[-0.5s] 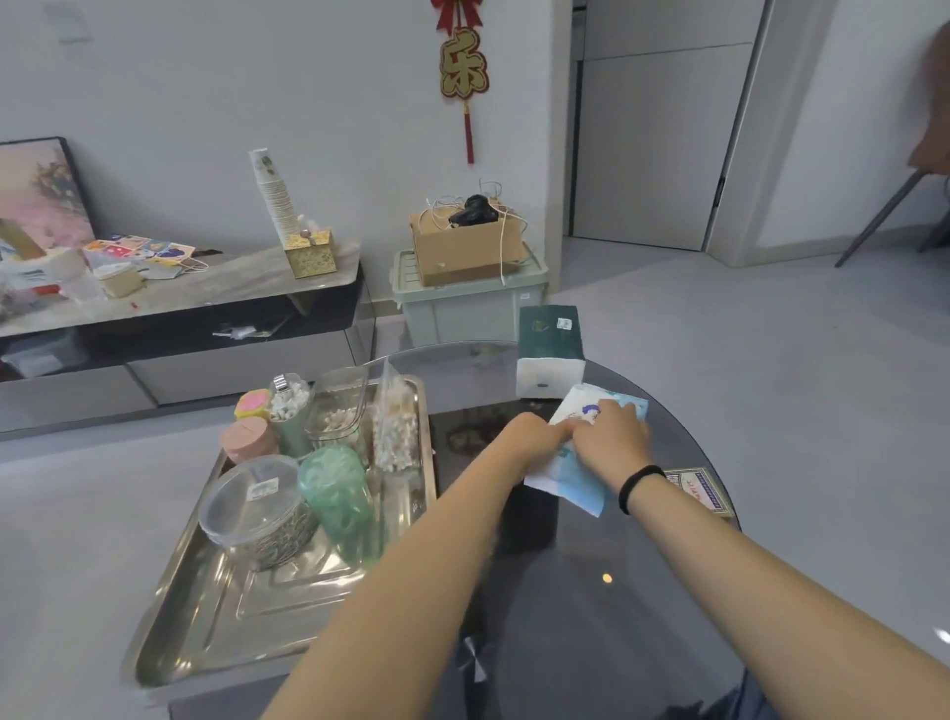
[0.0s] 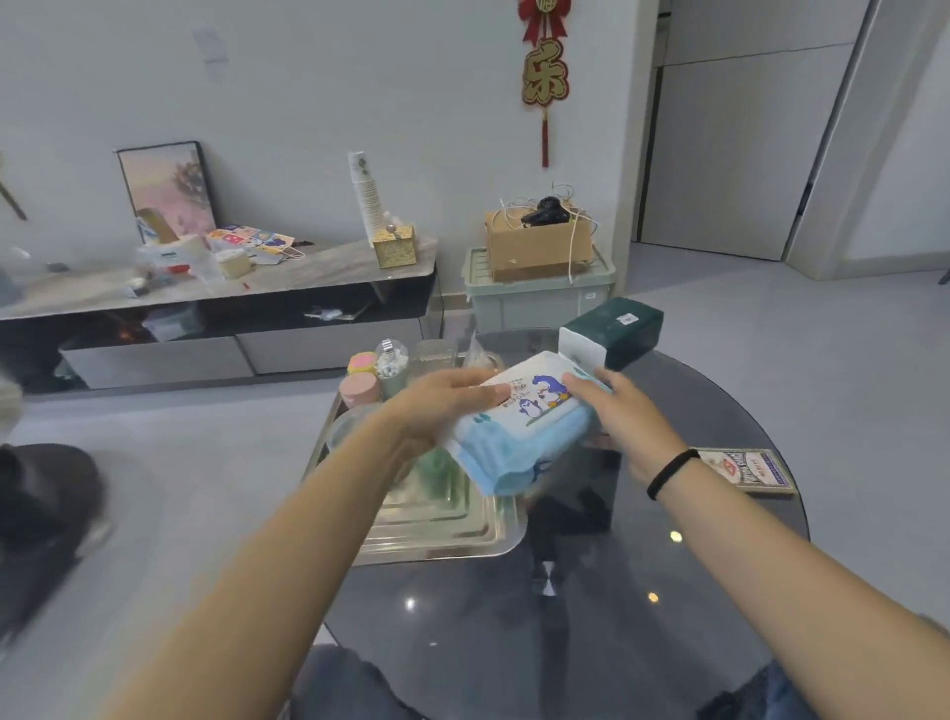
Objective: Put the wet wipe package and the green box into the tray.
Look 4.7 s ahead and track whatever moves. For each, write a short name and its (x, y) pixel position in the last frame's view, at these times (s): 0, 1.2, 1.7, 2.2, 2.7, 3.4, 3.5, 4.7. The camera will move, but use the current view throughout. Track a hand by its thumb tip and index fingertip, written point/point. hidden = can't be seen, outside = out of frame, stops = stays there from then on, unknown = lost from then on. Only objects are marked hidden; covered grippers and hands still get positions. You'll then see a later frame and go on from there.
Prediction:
blue wet wipe package: (520, 420) (375, 515) (368, 543) stops
dark green box: (612, 336) (612, 336) (612, 336) (606, 339) (505, 325) (372, 465) (370, 467) (361, 467)
left hand: (507, 395)/(515, 391) (404, 462)/(382, 461) (534, 357)/(527, 358) (580, 321)/(576, 330) (490, 302)/(486, 314) (326, 435)/(316, 471) (325, 433)/(318, 462) (621, 428)/(622, 419)
right hand: (563, 374)/(576, 366) (427, 475)/(456, 444) (554, 353)/(565, 352) (612, 329)/(614, 314) (524, 314)/(525, 306) (396, 429)/(394, 423) (395, 420)/(406, 417) (645, 438)/(641, 422)

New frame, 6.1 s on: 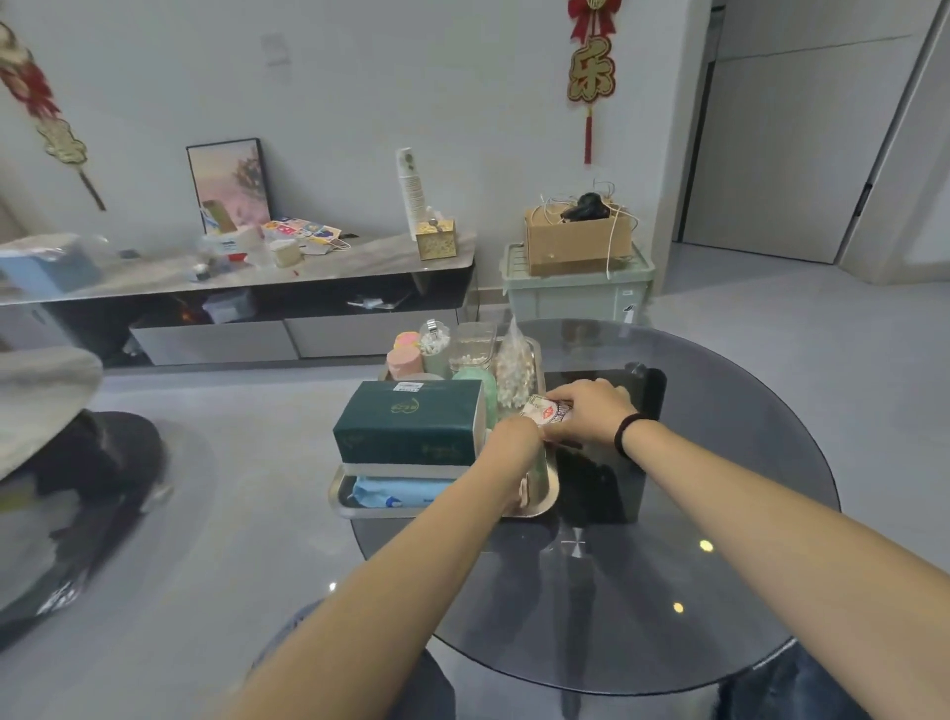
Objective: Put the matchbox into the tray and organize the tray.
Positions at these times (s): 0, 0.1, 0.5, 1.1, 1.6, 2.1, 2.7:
blue wet wipe package: (411, 490) (411, 490) (411, 490) (411, 490) (411, 490) (428, 494) (559, 452)
dark green box: (411, 426) (411, 426) (411, 426) (411, 426) (411, 426) (421, 428) (551, 389)
flat printed matchbox: (546, 414) (546, 418) (543, 425) (538, 439) (533, 426) (533, 429) (643, 406)
metal tray with assorted items: (450, 428) (450, 428) (450, 428) (450, 428) (457, 430) (462, 429) (573, 401)
right hand: (528, 428)/(539, 404) (526, 420)/(539, 406) (547, 422)/(551, 428) (550, 420)/(550, 427) (516, 424)/(529, 410) (517, 411)/(529, 410) (647, 381)/(634, 395)

